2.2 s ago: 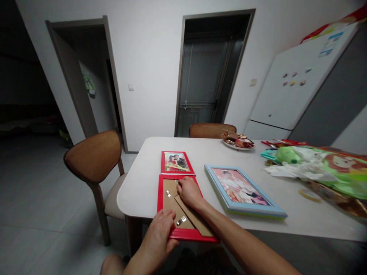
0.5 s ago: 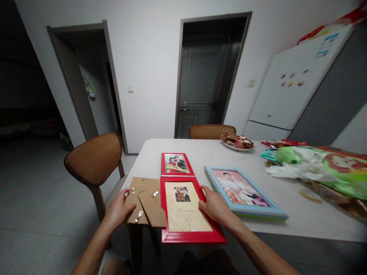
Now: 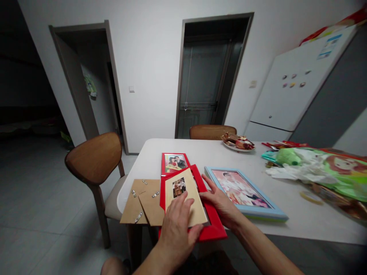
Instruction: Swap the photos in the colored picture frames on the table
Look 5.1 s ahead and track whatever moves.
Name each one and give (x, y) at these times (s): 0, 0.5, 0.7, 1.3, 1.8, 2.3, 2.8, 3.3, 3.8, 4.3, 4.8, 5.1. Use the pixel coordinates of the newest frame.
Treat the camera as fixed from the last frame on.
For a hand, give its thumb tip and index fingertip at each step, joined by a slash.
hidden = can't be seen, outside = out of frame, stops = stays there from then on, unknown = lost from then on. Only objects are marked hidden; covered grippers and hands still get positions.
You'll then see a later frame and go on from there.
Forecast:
brown backing board with stand: (144, 201) (144, 201) (144, 201) (144, 201) (144, 201) (144, 201) (144, 201) (144, 201) (142, 198) (186, 205) stops
purple wedding photo with cream back: (185, 198) (156, 196) (160, 202) (161, 202) (158, 185) (195, 204) (189, 202) (187, 205) (189, 205) hidden hidden hidden
left hand: (198, 227)/(197, 201) (145, 206)/(138, 193) (145, 218)/(139, 205) (156, 226)/(156, 205) (155, 196)/(154, 185) (176, 219)/(173, 201) (180, 230)/(181, 214) (169, 233)/(171, 212) (132, 217)/(132, 205) (176, 232)/(179, 214) (183, 240)/(181, 222) (179, 242)/(179, 224)
right hand: (199, 192)/(202, 175) (205, 199)/(202, 185) (205, 201)/(200, 190) (181, 203)/(177, 187) (174, 187)/(173, 180) (205, 196)/(196, 185) (197, 191)/(190, 184) (193, 193)/(193, 185) (146, 218)/(145, 198) (206, 226)/(198, 213) (202, 224)/(194, 211) (200, 219)/(194, 211)

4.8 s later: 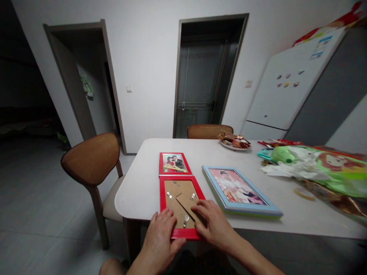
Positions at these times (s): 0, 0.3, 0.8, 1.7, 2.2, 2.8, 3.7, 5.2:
large red picture frame: (183, 205) (183, 204) (184, 205) (183, 205) (183, 205) (183, 204) (210, 187) (236, 184)
brown backing board with stand: (183, 203) (183, 203) (182, 202) (182, 202) (182, 202) (182, 204) (207, 183) hidden
left hand: (181, 239)/(179, 222) (177, 241)/(177, 223) (177, 240)/(176, 217) (177, 241)/(176, 218) (177, 242)/(175, 219) (176, 242)/(173, 215) (205, 220)/(199, 211) (179, 192)/(176, 181)
right hand: (199, 222)/(192, 210) (197, 218)/(192, 210) (195, 199)/(193, 201) (184, 215)/(177, 212) (173, 204)/(167, 202) (177, 180)/(178, 182) unknown

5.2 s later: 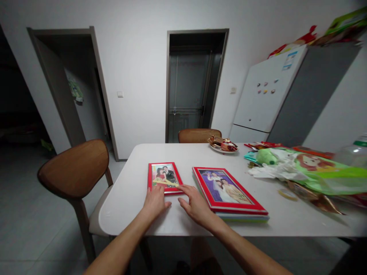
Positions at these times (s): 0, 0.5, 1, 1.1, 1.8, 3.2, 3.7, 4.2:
small red picture frame: (164, 176) (163, 206) (155, 194) (157, 199) (164, 207) (165, 212) stops
brown backing board with stand: hidden hidden (150, 196) (153, 200) (158, 211) (158, 211) (158, 211) (161, 215)
photo of couple in red dress and dark suit: (164, 176) (164, 205) hidden hidden hidden hidden hidden hidden
left hand: (168, 202)/(165, 190) (160, 233)/(166, 224) (147, 214)/(133, 198) (146, 222)/(135, 207) (154, 242)/(155, 223) (159, 249)/(159, 227) (162, 249)/(162, 227) (162, 249)/(162, 230)
right hand: (181, 199)/(175, 189) (186, 201)/(184, 190) (164, 212)/(161, 197) (167, 214)/(162, 202) (164, 226)/(159, 225) (158, 204)/(156, 203) (161, 194)/(163, 194) (163, 199)/(160, 191)

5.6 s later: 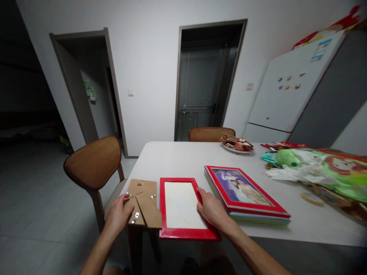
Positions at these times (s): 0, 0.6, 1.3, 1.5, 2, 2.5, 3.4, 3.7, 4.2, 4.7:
brown backing board with stand: (143, 202) (130, 203) stops
photo of couple in red dress and dark suit: (184, 205) (181, 199) (156, 205) (157, 205) (158, 206) (154, 196) (189, 203) (184, 201) stops
left hand: (132, 205)/(131, 197) (193, 224)/(194, 200) (143, 219)/(139, 205) (145, 219)/(142, 203) (148, 222)/(147, 204) (153, 220)/(160, 198) (179, 231)/(175, 206) (176, 231)/(176, 208) (177, 232)/(179, 209) (176, 232)/(180, 215)
right hand: (201, 202)/(198, 189) (195, 193)/(196, 177) (201, 199)/(199, 189) (201, 200)/(198, 191) (195, 202)/(191, 190) (165, 191)/(168, 176) (198, 193)/(191, 183) (194, 191)/(188, 182) (193, 192)/(193, 189) (188, 200)/(186, 196)

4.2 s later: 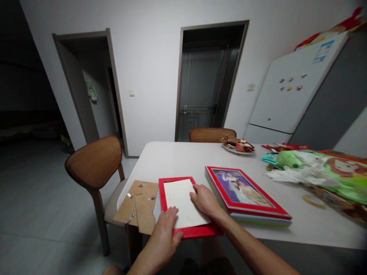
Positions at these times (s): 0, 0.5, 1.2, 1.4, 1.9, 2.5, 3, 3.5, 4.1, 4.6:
small red picture frame: (186, 205) (185, 206) (185, 206) (185, 206) (185, 206) (182, 202) (179, 201) stops
brown backing board with stand: (138, 203) (138, 203) (141, 202) (141, 201) (165, 199) (182, 201) (178, 200) stops
left hand: (178, 232)/(179, 209) (177, 231)/(180, 214) (131, 219)/(132, 211) (130, 221)/(130, 207) (157, 220)/(158, 206) (180, 230)/(179, 214) (172, 235)/(176, 217) (175, 233)/(176, 214) (173, 233)/(174, 213) (174, 232)/(173, 211)
right hand: (193, 192)/(193, 189) (189, 201)/(186, 196) (162, 204)/(162, 199) (146, 220)/(149, 206) (185, 218)/(174, 201) (198, 217)/(191, 206) (193, 211)/(188, 204) (191, 198)/(191, 201) (187, 220)/(182, 219) (180, 225)/(178, 229)

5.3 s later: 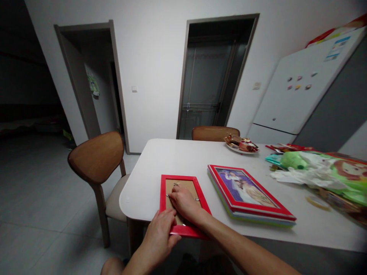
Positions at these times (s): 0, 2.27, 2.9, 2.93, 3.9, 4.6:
large red picture frame: (245, 189) (245, 189) (257, 206) (257, 207) (184, 176) (191, 178)
small red picture frame: (183, 203) (248, 174) (253, 183) (254, 183) (184, 161) (189, 156)
photo of couple in red dress and dark suit: hidden (256, 176) (257, 183) (257, 183) (185, 160) hidden
light blue picture frame: (254, 218) hidden (260, 215) (260, 214) (185, 180) (192, 184)
green picture frame: (255, 222) (255, 222) (263, 220) (262, 219) (186, 183) (192, 187)
left hand: (176, 237)/(177, 213) (238, 187)/(232, 177) (243, 194)/(236, 186) (243, 195)/(234, 186) (173, 177)/(170, 166) (198, 157)/(180, 133)
right hand: (170, 197)/(171, 202) (268, 176)/(264, 168) (269, 180)/(261, 179) (269, 181)/(261, 180) unknown

